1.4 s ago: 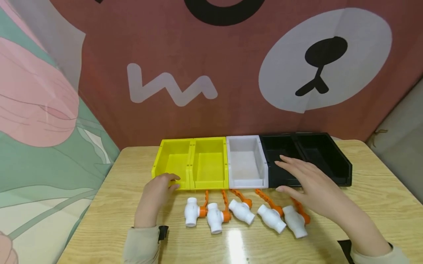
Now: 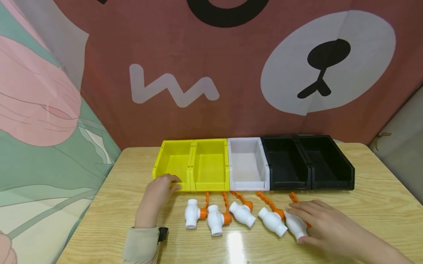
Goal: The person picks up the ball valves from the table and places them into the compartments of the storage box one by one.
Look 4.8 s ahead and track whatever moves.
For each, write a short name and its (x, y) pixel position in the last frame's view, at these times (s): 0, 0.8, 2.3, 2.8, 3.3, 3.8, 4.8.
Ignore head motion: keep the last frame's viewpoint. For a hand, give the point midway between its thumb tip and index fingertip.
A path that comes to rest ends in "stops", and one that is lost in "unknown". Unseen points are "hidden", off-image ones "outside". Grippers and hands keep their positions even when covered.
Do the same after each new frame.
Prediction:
white ball valve with orange handle: (297, 224) (297, 226) (327, 182) (328, 168) (324, 162) (317, 161) (315, 164)
right hand: (293, 227) (293, 228) (325, 186) (326, 171) (321, 166) (315, 163) (314, 165)

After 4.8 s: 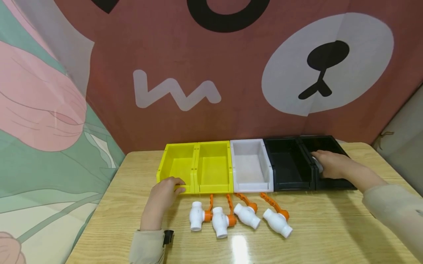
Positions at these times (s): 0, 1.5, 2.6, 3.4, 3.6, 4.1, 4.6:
right hand: (318, 165) (322, 166) (299, 194) (285, 213) (282, 216) (275, 228) (273, 230)

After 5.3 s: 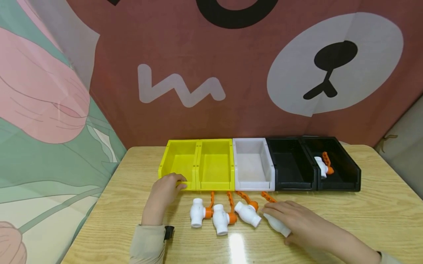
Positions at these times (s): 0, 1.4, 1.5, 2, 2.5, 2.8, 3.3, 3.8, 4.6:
white ball valve with orange handle: (278, 222) (285, 227) (286, 226) (292, 216) (297, 201) (297, 193) (295, 179) (293, 171) (285, 164)
right hand: (275, 227) (282, 233) (283, 233) (289, 220) (293, 206) (294, 199) (291, 185) (289, 176) (282, 168)

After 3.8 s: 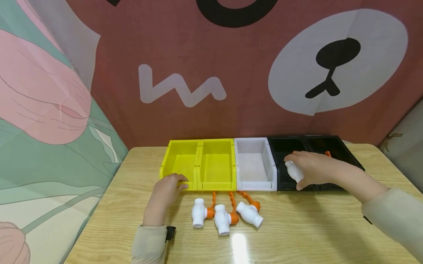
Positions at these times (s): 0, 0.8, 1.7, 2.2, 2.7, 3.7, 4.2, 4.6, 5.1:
white ball valve with orange handle: (295, 171) (288, 164) (285, 166) stops
right hand: (291, 176) (284, 168) (283, 166) (284, 167) (283, 169) (285, 165) (287, 166) (282, 170) (275, 179)

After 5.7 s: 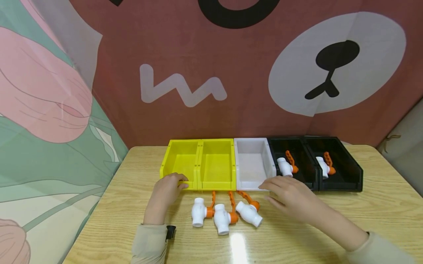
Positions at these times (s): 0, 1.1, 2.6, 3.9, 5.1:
white ball valve with orange handle: (250, 213) (250, 213) (248, 215) (251, 224) (255, 199)
right hand: (265, 195) (248, 218) (245, 219) (245, 229) (249, 204)

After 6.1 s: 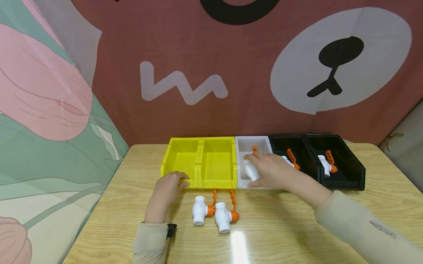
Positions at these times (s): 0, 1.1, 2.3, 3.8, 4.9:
white ball valve with orange handle: (252, 169) (248, 162) (248, 166) (253, 167) (253, 167)
right hand: (248, 173) (244, 165) (246, 168) (257, 169) (289, 172)

